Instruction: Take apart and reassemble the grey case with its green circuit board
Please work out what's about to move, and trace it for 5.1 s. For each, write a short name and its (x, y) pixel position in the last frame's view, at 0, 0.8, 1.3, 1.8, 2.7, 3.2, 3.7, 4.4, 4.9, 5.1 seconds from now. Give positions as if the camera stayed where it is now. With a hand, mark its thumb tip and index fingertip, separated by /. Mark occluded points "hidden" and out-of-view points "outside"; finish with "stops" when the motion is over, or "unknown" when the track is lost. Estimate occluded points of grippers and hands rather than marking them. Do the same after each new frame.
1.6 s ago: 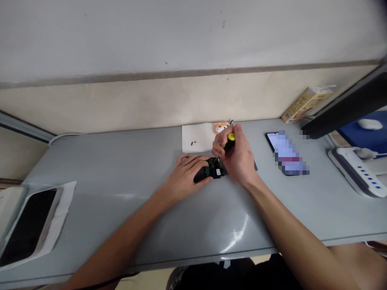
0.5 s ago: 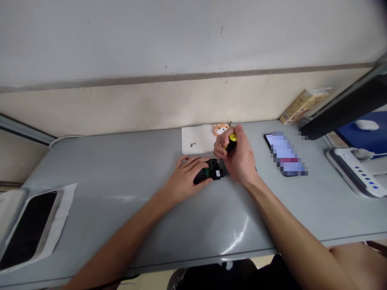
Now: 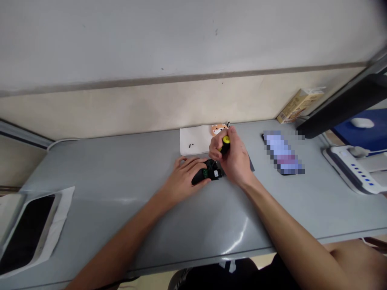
left hand: (209, 179)/(208, 169) (208, 178)/(208, 169) (203, 172)/(205, 171) (203, 173)/(207, 168) (206, 176)/(208, 167) unknown
right hand: (233, 124)/(221, 147) (234, 124)/(222, 147) (243, 118)/(229, 142) (235, 124)/(222, 146) (231, 125)/(222, 146) (233, 124)/(224, 146) (233, 124)/(224, 146) (238, 122)/(224, 146) stops

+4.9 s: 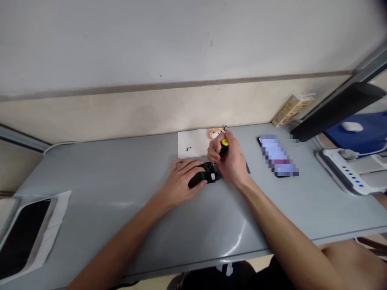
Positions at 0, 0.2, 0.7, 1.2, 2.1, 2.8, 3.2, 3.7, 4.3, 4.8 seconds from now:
black and yellow screwdriver: (223, 150) (224, 150) (223, 151) (224, 150) (258, 137) (272, 135) (210, 141) (205, 146) (203, 149) (201, 151)
left hand: (204, 179)/(206, 171) (204, 179)/(206, 172) (204, 179)/(207, 173) (204, 179)/(207, 173) (198, 159)/(198, 161) (184, 159)/(186, 163) (187, 162)/(188, 169) stops
right hand: (230, 126)/(222, 150) (230, 127)/(221, 150) (228, 128)/(220, 151) (227, 129)/(220, 151) (276, 115)/(258, 136) (283, 114)/(268, 133) (221, 118)/(215, 143) (209, 127)/(207, 147) (204, 131)/(205, 149) (201, 133)/(201, 152)

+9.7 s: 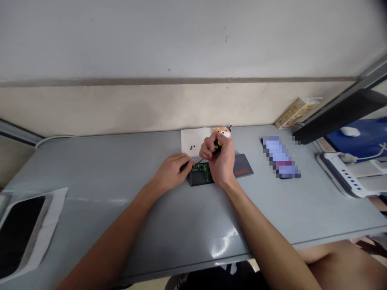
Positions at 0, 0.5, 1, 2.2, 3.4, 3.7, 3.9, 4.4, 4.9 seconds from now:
black and yellow screwdriver: (216, 149) (217, 148) (219, 148) (220, 147) (285, 135) (272, 134) (263, 134) (243, 150) (239, 149)
green circuit board: (206, 172) (206, 172) (206, 172) (206, 172) (212, 170) (207, 170) (211, 167) (223, 200) (219, 194)
left hand: (194, 162)/(191, 169) (193, 161)/(191, 169) (193, 162)/(192, 168) (194, 163)/(194, 167) (215, 169)/(216, 154) (210, 178)/(212, 158) (211, 176)/(213, 155) (229, 215)/(229, 190) (187, 163)/(187, 168)
right hand: (216, 133)/(214, 149) (218, 133)/(218, 148) (219, 132)/(218, 148) (223, 130)/(222, 148) (300, 121)/(291, 132) (269, 118)/(263, 135) (255, 123)/(250, 139) (232, 160)/(233, 152) (228, 156)/(230, 151)

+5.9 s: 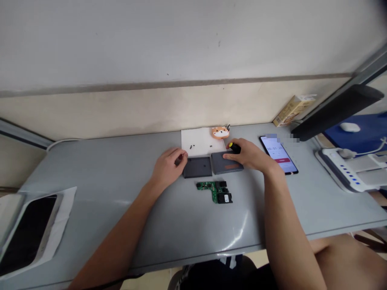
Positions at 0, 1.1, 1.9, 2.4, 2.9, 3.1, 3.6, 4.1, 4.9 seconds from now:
left hand: (186, 156)/(187, 160) (205, 173)/(208, 172) (202, 174)/(205, 178) (202, 174)/(204, 177) (182, 155)/(183, 158) (185, 158)/(186, 160) stops

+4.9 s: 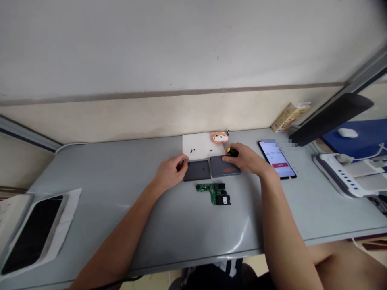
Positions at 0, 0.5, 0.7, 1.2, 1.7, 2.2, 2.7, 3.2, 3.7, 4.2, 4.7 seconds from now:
black and yellow screwdriver: (233, 151) (236, 149) (241, 142) (245, 144) (238, 164) stops
right hand: (224, 157)/(230, 157) (229, 151)/(233, 155) (232, 143)/(233, 146) (235, 144)/(235, 144) (229, 164)/(227, 160) (228, 164)/(225, 163) stops

